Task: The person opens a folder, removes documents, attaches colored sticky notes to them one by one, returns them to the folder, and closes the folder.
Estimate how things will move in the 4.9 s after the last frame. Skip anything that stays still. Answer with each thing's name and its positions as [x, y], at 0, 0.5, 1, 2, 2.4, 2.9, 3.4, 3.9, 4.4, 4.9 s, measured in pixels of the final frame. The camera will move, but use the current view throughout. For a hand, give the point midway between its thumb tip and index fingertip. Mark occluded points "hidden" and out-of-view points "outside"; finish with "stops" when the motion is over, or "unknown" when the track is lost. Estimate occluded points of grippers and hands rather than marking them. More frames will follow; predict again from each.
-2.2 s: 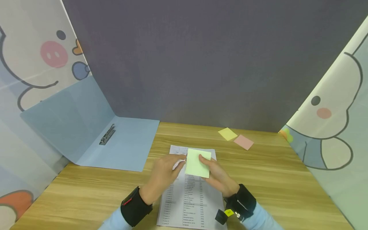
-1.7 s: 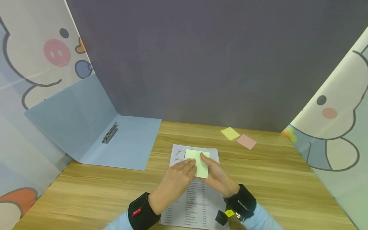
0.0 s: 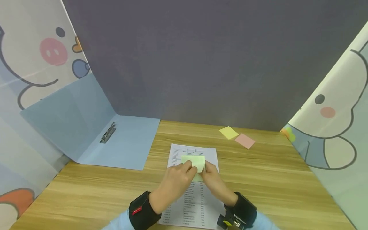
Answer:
green sticky note pad: [195, 175] [196, 171] [197, 168] [250, 164] [252, 166] stops
single green sticky note: [194, 163] [196, 159] [196, 157] [191, 162] [191, 162] [191, 167] [190, 176] [192, 184] [189, 187] [187, 170]
left hand: [192, 175] [190, 167] [187, 163] [184, 169] [184, 170] [188, 175] [189, 187] [186, 179] [178, 177] [179, 161]
right hand: [194, 167] [194, 167] [197, 166] [253, 167] [257, 171] [213, 165] [198, 178] [201, 179] [199, 181] [196, 166]

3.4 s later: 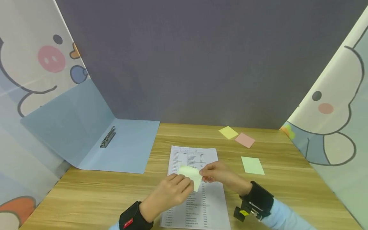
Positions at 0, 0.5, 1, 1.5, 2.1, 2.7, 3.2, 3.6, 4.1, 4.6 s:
single green sticky note: [191, 177] [193, 185] [190, 188] [188, 171] [188, 167] stops
left hand: [191, 188] [187, 180] [180, 178] [179, 163] stops
right hand: [200, 178] [203, 180] [201, 182] [197, 167] [197, 163] stops

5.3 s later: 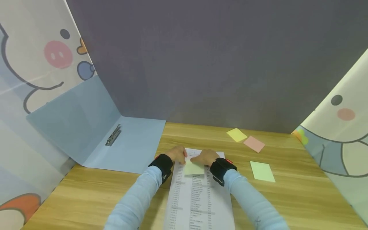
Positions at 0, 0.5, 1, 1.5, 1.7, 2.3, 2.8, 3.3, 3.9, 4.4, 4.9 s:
right hand: [196, 165] [202, 167] [205, 166] [196, 166] [196, 168] [199, 167] [203, 169] [191, 168] [197, 168] [206, 168] [207, 167]

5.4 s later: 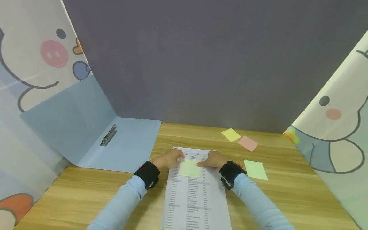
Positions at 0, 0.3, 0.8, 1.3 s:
left hand: [181, 164] [182, 168] [185, 174] [186, 177]
right hand: [203, 167] [222, 149] [235, 139] [234, 140]

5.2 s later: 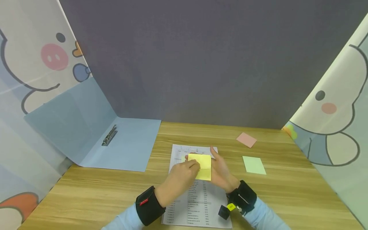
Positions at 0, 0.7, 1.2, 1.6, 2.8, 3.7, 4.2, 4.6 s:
yellow sticky note pad: [200, 167] [199, 171] [200, 171] [201, 169] [200, 166] [199, 162] [206, 164] [231, 157]
single yellow sticky note: hidden [198, 160] [197, 159] [197, 157] [199, 155] [193, 148] [192, 149] [191, 153]
left hand: [198, 173] [197, 165] [197, 169] [201, 168] [198, 162] [190, 154] [187, 151] [186, 155]
right hand: [200, 153] [196, 171] [196, 164] [198, 163] [200, 160] [203, 160] [211, 160] [237, 156]

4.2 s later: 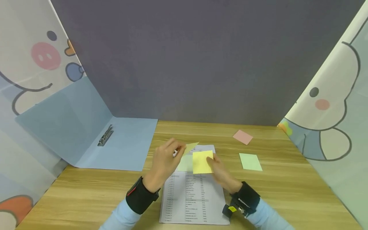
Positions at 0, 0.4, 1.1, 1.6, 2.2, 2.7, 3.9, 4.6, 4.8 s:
yellow sticky note pad: [203, 162] [227, 155] [224, 161] [227, 160] [232, 160] [236, 160] stops
single yellow sticky note: [189, 148] [188, 152] [190, 154] [190, 153] [188, 154] [192, 158] [192, 169] [195, 182] [195, 188]
left hand: [184, 150] [183, 154] [185, 156] [184, 157] [184, 157] [189, 164] [184, 159] [186, 172] [186, 178]
right hand: [208, 158] [234, 154] [226, 165] [231, 170] [237, 169] [205, 164] [203, 169] [206, 178] [206, 182]

